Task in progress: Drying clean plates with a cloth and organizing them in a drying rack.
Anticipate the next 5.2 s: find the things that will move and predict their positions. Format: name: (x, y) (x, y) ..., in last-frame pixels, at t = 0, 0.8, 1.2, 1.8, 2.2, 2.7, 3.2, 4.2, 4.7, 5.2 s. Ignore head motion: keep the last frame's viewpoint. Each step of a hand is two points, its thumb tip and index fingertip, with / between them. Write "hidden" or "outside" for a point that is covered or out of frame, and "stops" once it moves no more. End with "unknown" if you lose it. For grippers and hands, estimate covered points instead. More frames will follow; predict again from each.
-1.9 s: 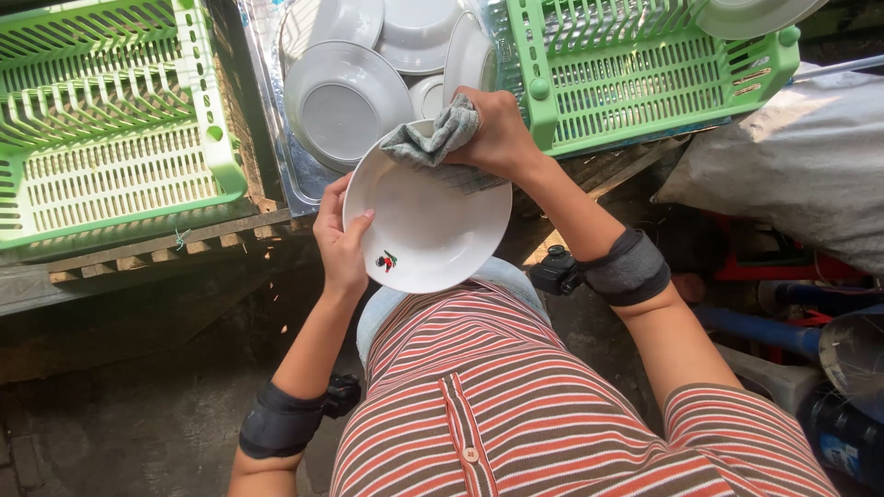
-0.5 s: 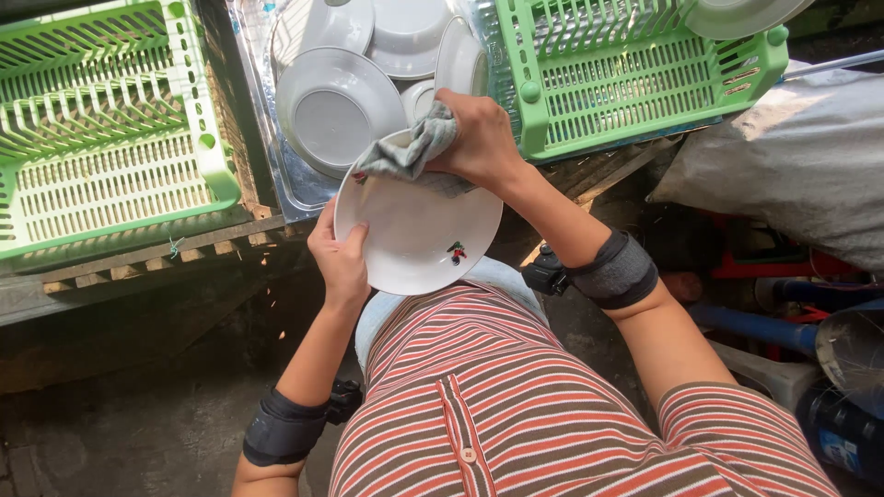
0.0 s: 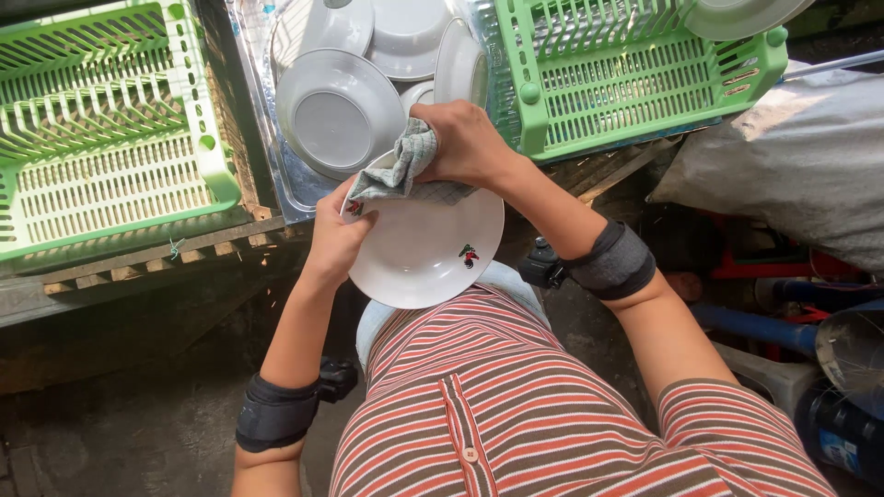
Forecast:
white plate with rooster print: (423, 232) (383, 213) (417, 210) (388, 213) (364, 225) (362, 225) (373, 227) (337, 213) (353, 225) (353, 209)
gray-green checked cloth: (401, 166) (452, 122) (362, 198) (385, 173) (391, 251) (378, 265) (395, 143) (405, 180) (331, 175) (333, 196)
left hand: (375, 217)/(381, 171) (301, 201)/(328, 185) (326, 202)/(356, 194) (310, 214)/(340, 205) (284, 227)/(316, 214) (280, 229)/(315, 224) (290, 220)/(318, 209) (290, 220)/(302, 198) (310, 213)/(321, 187) (289, 208)/(306, 185)
right hand: (409, 181)/(418, 134) (455, 138)/(475, 99) (371, 241)/(362, 201) (408, 200)/(409, 179) (421, 271)/(410, 248) (409, 289)/(397, 269) (409, 168)/(379, 125) (403, 200)/(381, 160) (330, 220)/(306, 164) (332, 263)/(299, 201)

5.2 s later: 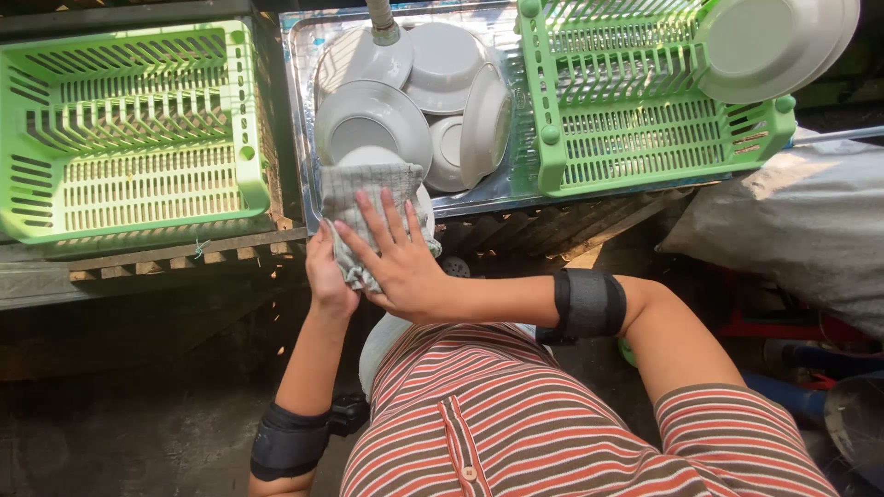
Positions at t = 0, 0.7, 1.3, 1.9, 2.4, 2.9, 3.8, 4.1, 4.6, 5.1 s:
white plate with rooster print: (384, 232) (384, 221) (366, 242) (381, 232) (390, 254) (379, 269) (462, 344) (433, 362) (421, 340) (405, 336)
gray-green checked cloth: (372, 218) (447, 188) (411, 262) (343, 264) (354, 235) (406, 245) (435, 350) (455, 349) (437, 369) (402, 356)
left hand: (326, 223)/(344, 203) (317, 233)/(345, 212) (304, 253)/(328, 226) (297, 244)/(334, 226) (312, 245)/(350, 233) (315, 260)/(351, 238) (395, 343)/(420, 322) (373, 372)/(394, 336) (351, 353)/(383, 325) (328, 350)/(361, 320)
right hand: (359, 281)/(341, 218) (436, 160)/(427, 147) (422, 298)/(399, 277) (340, 268)/(340, 231) (356, 256)/(357, 228) (402, 271)/(398, 246) (438, 375)/(438, 352) (466, 381)/(454, 359) (464, 414)/(430, 407) (425, 386)/(389, 388)

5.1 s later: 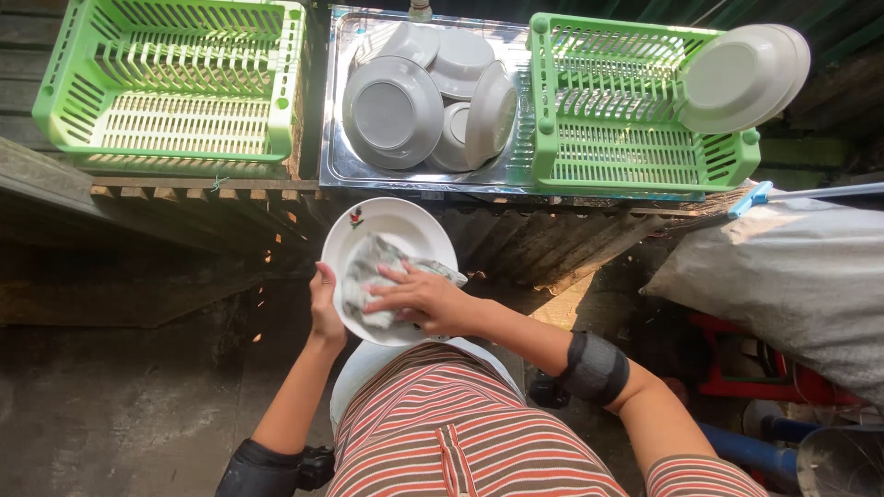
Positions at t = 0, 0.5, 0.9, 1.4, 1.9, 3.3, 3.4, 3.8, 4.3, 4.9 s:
white plate with rooster print: (389, 271) (323, 260) (262, 216) (239, 179) (238, 153) (517, 278) (541, 295) (569, 309) (636, 254) (660, 192)
gray-green checked cloth: (383, 286) (359, 201) (324, 142) (341, 144) (348, 151) stops
left hand: (317, 264)/(352, 250) (249, 268)/(280, 251) (182, 217)/(217, 207) (157, 175)/(194, 169) (153, 143)/(194, 138) (491, 237)/(499, 234) (519, 254)/(523, 251) (546, 274)/(545, 270) (613, 218)/(608, 216) (635, 165)/(621, 150)
right hand: (399, 315)/(365, 304) (388, 208)/(354, 196) (342, 150)/(319, 128) (339, 163)/(321, 128) (328, 173)/(319, 136) (564, 334)/(572, 310) (582, 351)/(593, 329) (613, 367)/(621, 343) (677, 308)/(698, 284) (704, 234)/(722, 203)

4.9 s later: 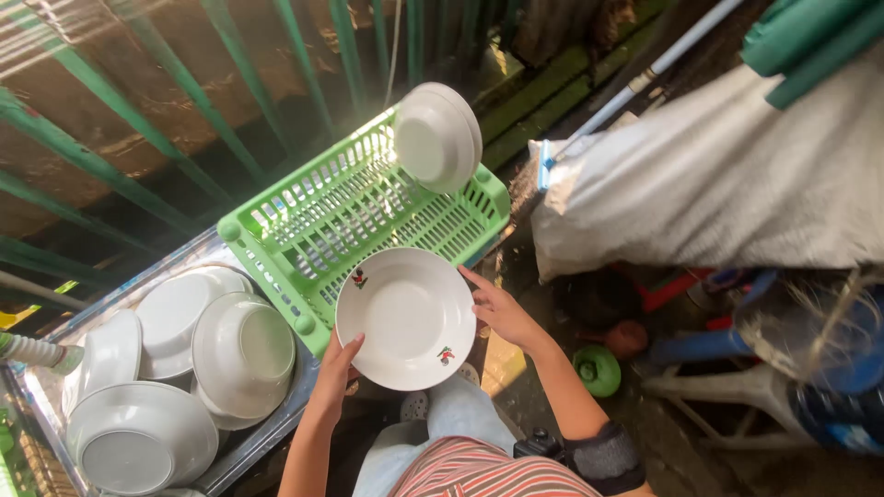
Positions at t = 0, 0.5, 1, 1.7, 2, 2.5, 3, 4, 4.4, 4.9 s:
white plate with rooster print: (406, 318) (417, 239) (416, 172) (414, 149) (427, 144) (425, 146) (418, 155) (405, 152) stops
left hand: (358, 335)/(350, 312) (389, 261)/(364, 247) (446, 194)/(390, 158) (454, 167)/(394, 129) (463, 161)/(409, 125) (464, 167)/(413, 133) (460, 172)/(408, 137) (351, 359)/(332, 347) (302, 409)/(283, 393) (250, 425)/(235, 406)
right hand: (469, 310)/(460, 268) (477, 257)/(457, 243) (459, 218)/(445, 208) (448, 202)/(443, 202) (447, 202)/(447, 196) (440, 201)/(446, 186) (436, 209)/(442, 188) (437, 239)/(427, 234) (363, 317)/(348, 304) (294, 377)/(273, 338)

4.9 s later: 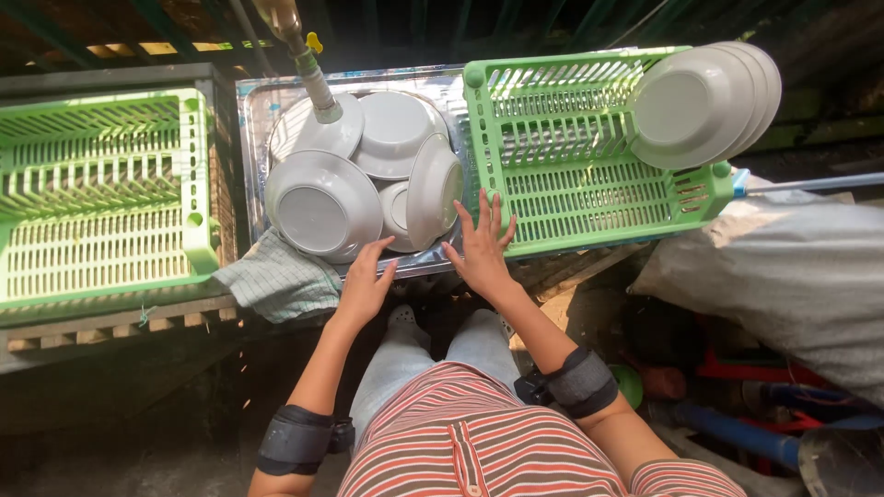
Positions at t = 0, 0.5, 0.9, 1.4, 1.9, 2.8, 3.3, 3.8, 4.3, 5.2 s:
gray-green checked cloth: (280, 279) (280, 279) (280, 279) (280, 279) (280, 279) (278, 272) (400, 279) (418, 269) (398, 270) (414, 280)
white plate with rooster print: (432, 191) (432, 191) (442, 188) (456, 215) (408, 257) (404, 277) (404, 283) (408, 277) (402, 285) (401, 285)
left hand: (395, 263)/(389, 237) (412, 242)/(410, 223) (416, 244)/(425, 233) (382, 257)/(388, 245) (313, 265)/(308, 246) (266, 266)/(248, 254) (412, 301)/(407, 255) (437, 294)/(434, 248) (422, 286)/(401, 245) (424, 297)/(424, 254)
right hand: (444, 247)/(456, 202) (409, 239)/(438, 178) (419, 236)/(456, 175) (476, 266)/(487, 195) (455, 263)/(445, 230) (436, 262)/(426, 249) (434, 243)/(422, 246) (438, 228)/(425, 225) (423, 228)/(410, 238) (422, 226)/(405, 241)

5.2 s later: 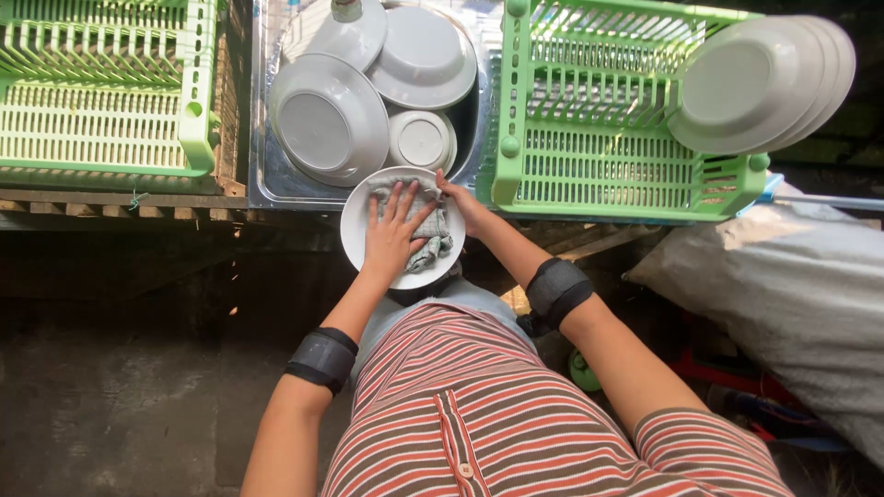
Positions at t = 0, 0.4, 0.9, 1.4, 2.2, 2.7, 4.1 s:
gray-green checked cloth: (418, 225) (371, 235) (423, 254) (409, 215) (432, 233) (398, 220) (430, 215)
white plate with rooster print: (403, 228) (405, 227) (403, 225) (407, 224) (411, 227) (411, 221) (424, 246)
left hand: (425, 245)/(435, 201) (392, 252)/(385, 211) (440, 271)/(446, 233) (419, 227)/(418, 184) (440, 239)/(451, 197) (389, 233)/(379, 184) (413, 214)/(415, 167)
right hand: (439, 171)/(417, 183) (439, 169)/(422, 187) (440, 168)/(423, 187) (445, 169)/(424, 183) (448, 174)/(431, 184) (444, 165)/(430, 186) (434, 184)/(426, 200)

